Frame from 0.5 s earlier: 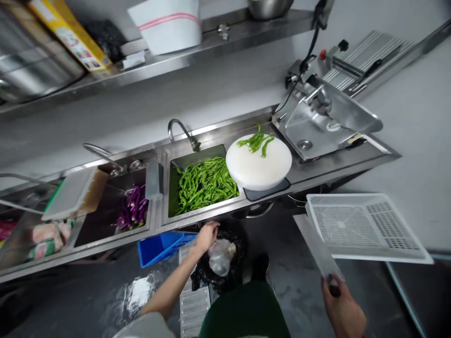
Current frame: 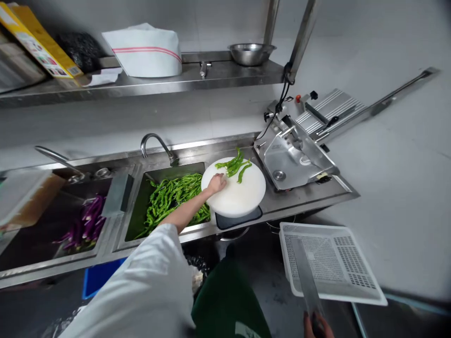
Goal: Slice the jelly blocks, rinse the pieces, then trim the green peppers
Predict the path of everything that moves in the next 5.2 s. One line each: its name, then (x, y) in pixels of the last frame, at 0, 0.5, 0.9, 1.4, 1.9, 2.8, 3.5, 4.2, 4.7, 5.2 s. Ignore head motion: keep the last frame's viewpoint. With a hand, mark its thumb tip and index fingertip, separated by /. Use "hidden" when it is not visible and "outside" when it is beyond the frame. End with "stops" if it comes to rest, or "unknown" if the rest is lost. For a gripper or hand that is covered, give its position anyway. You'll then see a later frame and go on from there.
steel cleaver: (272, 249) (270, 211) (269, 187) (261, 176) (259, 178) (253, 179) (245, 170) (258, 174) stops
bunch of green peppers: (235, 165) (236, 170) (222, 182) (225, 185) (232, 183) (235, 179) (233, 186) (234, 184) stops
left hand: (224, 182)/(223, 176) (247, 165)/(240, 161) (231, 176)/(216, 171) (226, 186)/(220, 182) (232, 193)/(230, 183) (241, 179)/(237, 170) (230, 168)/(229, 164) (236, 185)/(237, 185) (235, 181)/(237, 176) (231, 172)/(235, 166)

